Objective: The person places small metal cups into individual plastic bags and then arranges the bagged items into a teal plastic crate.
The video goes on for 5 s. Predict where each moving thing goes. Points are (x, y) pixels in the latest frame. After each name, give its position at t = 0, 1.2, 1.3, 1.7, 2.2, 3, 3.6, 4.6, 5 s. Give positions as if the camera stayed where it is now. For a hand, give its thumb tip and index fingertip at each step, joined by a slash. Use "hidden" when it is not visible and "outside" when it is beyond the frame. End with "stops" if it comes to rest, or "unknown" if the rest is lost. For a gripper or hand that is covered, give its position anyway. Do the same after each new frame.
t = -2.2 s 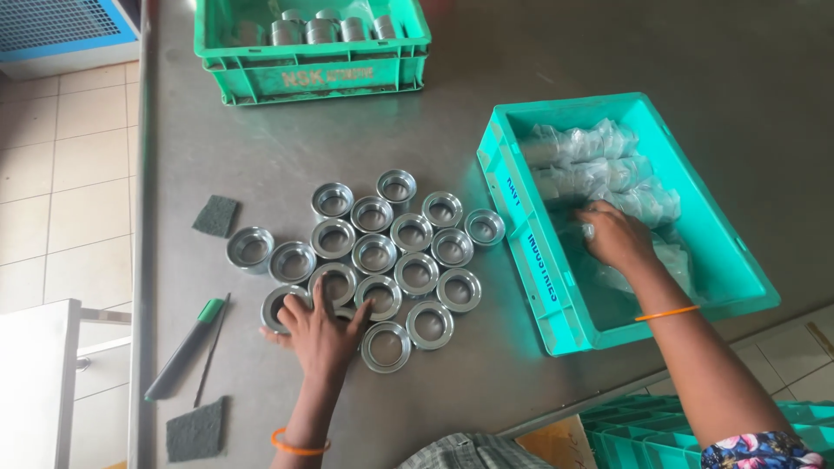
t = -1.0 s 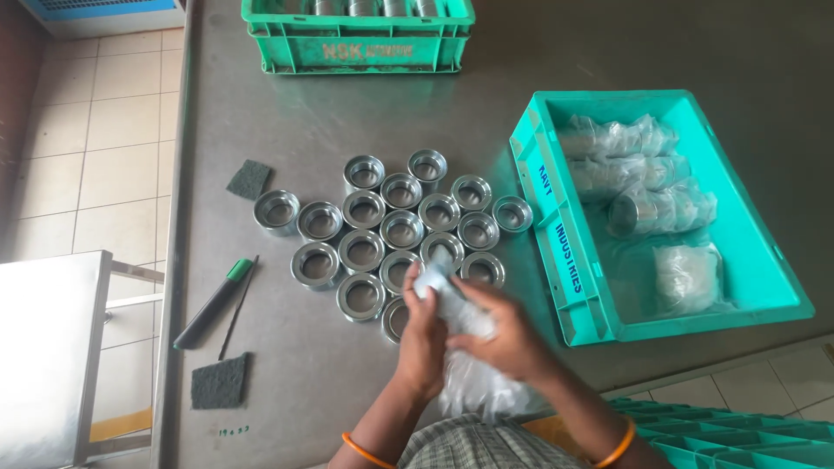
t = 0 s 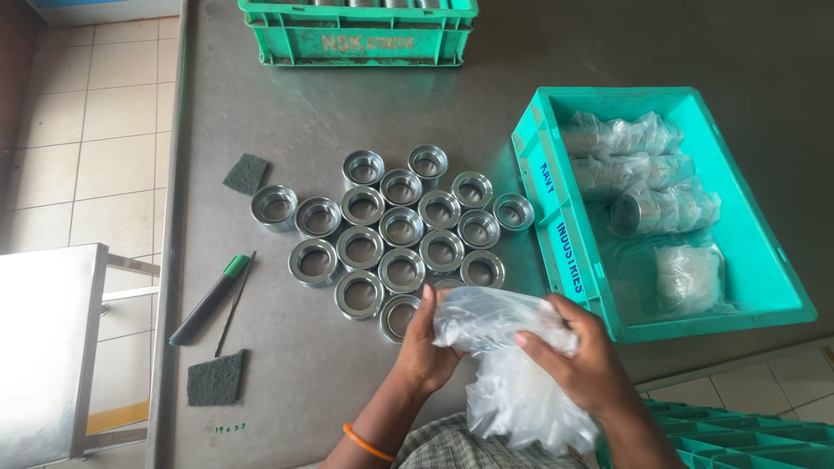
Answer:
metal cup: (456, 322) (323, 316) stops
bunch of clear plastic bags: (528, 397) (532, 385) (540, 394) (536, 398) (502, 296) (521, 449) (495, 453) (592, 457) (551, 345)
clear plastic bag: (495, 319) (507, 292) (516, 296) (489, 271) (400, 260) (491, 263) (495, 281) (541, 291) (555, 285)
left hand: (421, 285)/(466, 290) (466, 303)/(472, 255) (478, 303)/(498, 274) (456, 257)/(465, 245) (407, 287)/(404, 268) (460, 262)/(457, 248) (470, 263)/(473, 257) (515, 287)/(526, 253) (543, 304)/(552, 256)
right hand: (518, 339)/(528, 330) (553, 332)/(565, 291) (556, 342)/(553, 302) (541, 337)/(537, 298) (491, 288)/(520, 227) (574, 417)/(545, 422) outside outside/(590, 442) (563, 354)/(623, 340)

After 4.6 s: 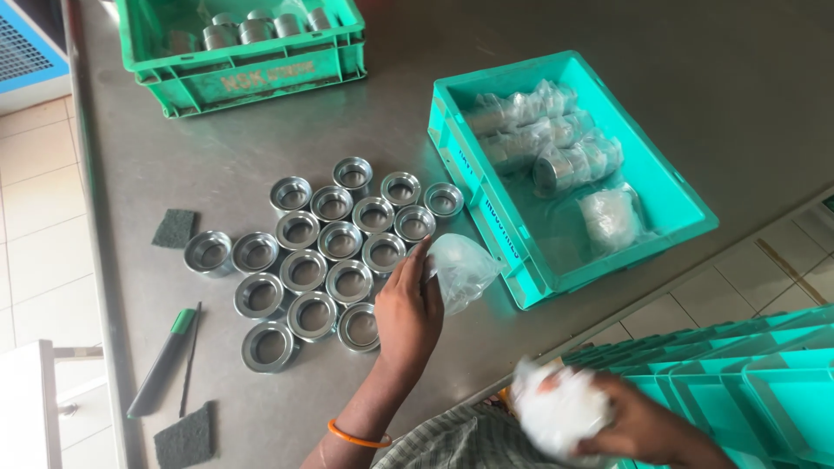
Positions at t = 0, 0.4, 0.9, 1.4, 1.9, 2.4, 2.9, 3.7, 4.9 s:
metal cup: (553, 175) (553, 175) (553, 175) (553, 175) (553, 175) (553, 175) (553, 175) (537, 171) (412, 313)
bunch of clear plastic bags: (558, 408) (476, 317) (467, 314) (456, 294) (476, 286) (470, 283) (467, 262) (550, 237) (550, 237)
clear plastic bag: (461, 270) (472, 261) (438, 251) (425, 266) (444, 271) (459, 275) (461, 258) (550, 237) (550, 237)
crumpled clear plastic bags: hidden hidden hidden hidden hidden hidden hidden (541, 169) (415, 313)
left hand: (429, 273)/(428, 239) (457, 282)/(452, 235) (448, 291)/(467, 262) (452, 293)/(461, 266) (471, 309)/(482, 294) (493, 332)/(509, 309) (481, 307)/(476, 280) (420, 306)/(388, 259) (372, 326)/(388, 294)
right hand: (572, 455)/(544, 395) (475, 323)/(512, 294) (466, 324)/(459, 315) (479, 324)/(467, 277) (500, 312)/(514, 280) (463, 293)/(470, 274) (496, 274)/(510, 246) (535, 171)/(558, 176) (405, 337)/(403, 292)

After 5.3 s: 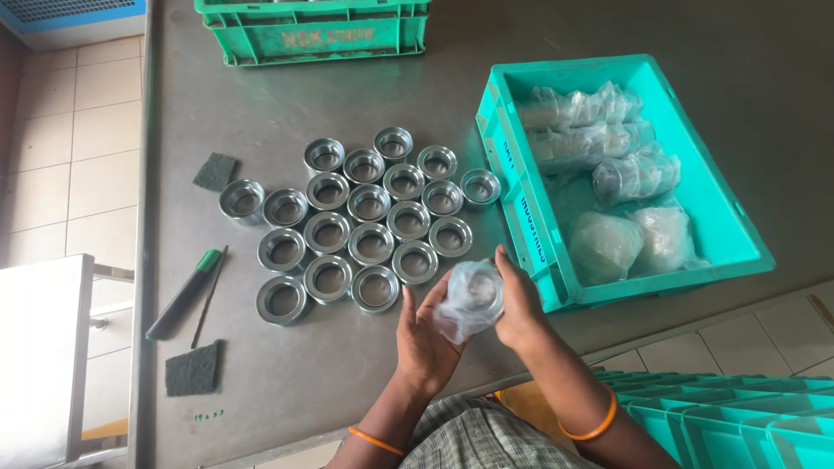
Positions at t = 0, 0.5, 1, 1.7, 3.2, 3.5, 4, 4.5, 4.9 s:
metal cup: (476, 289) (462, 297) (467, 270) (465, 251) (468, 238) stops
metal cup: (610, 181) (610, 181) (606, 182) (604, 180) (437, 310) (443, 290) (446, 275) stops
metal cup: hidden hidden hidden hidden (619, 171) (623, 176) (631, 150) (410, 298) (394, 327)
crumpled clear plastic bags: (463, 307) (541, 243) (601, 192) (614, 226) (642, 199) (627, 219) (635, 203) (439, 369) (450, 361)
left hand: (397, 286)/(449, 269) (428, 267)/(468, 268) (477, 301)/(472, 278) (470, 283)/(475, 251) (445, 288)/(443, 298) (428, 280)/(430, 257) (436, 262)/(431, 231) (360, 287)/(395, 265) (339, 300)/(402, 275)
right hand: (511, 248)/(492, 265) (559, 248)/(550, 238) (603, 187)/(594, 167) (611, 179)/(618, 152) (643, 150)/(658, 125) (614, 187)/(610, 163) (627, 162)/(646, 136) (398, 336)/(411, 283) (411, 344)/(410, 318)

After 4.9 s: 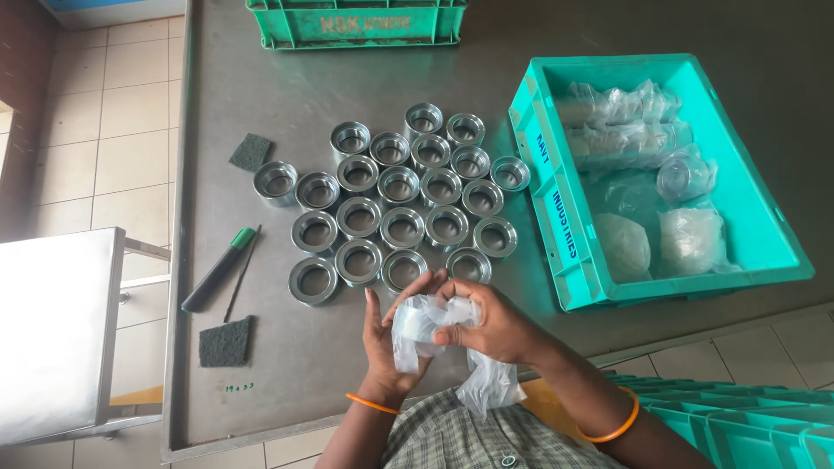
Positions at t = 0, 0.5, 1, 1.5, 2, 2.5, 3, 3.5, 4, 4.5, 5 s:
metal cup: (420, 320) (420, 321) (368, 317) (384, 270) (377, 271) (377, 271) (377, 271) (377, 271) (377, 262) (376, 257) (414, 267)
metal cup: (682, 179) (682, 179) (684, 169) (664, 166) (437, 271) (433, 303) (434, 312) (429, 307) (427, 279) (426, 272) (457, 282)
crumpled clear plastic bags: (476, 358) (480, 313) (664, 209) (667, 209) (473, 331) (475, 366) (473, 332) (593, 184) (590, 176) (607, 229) (628, 218)
metal cup in plastic bag: hidden hidden hidden hidden (582, 141) (582, 141) (582, 141) (583, 143) (583, 144) (590, 173) (622, 160)
left hand: (366, 290)/(429, 269) (376, 297)/(432, 299) (392, 334)/(379, 322) (418, 277)/(388, 239) (393, 270)/(441, 248) (365, 284)/(422, 260) (391, 287)/(445, 281) (450, 324)/(427, 275) (461, 303)/(423, 238) (467, 291)/(418, 229) (359, 316)/(338, 309)
right hand: (436, 339)/(435, 313) (494, 306)/(504, 286) (660, 168)/(692, 153) (662, 176)/(683, 171) (449, 284)/(451, 252) (448, 337)/(444, 309) (490, 322)/(490, 300) (566, 148)/(565, 116) (579, 167)/(586, 161) (584, 186)/(595, 173) (614, 174)/(635, 153)

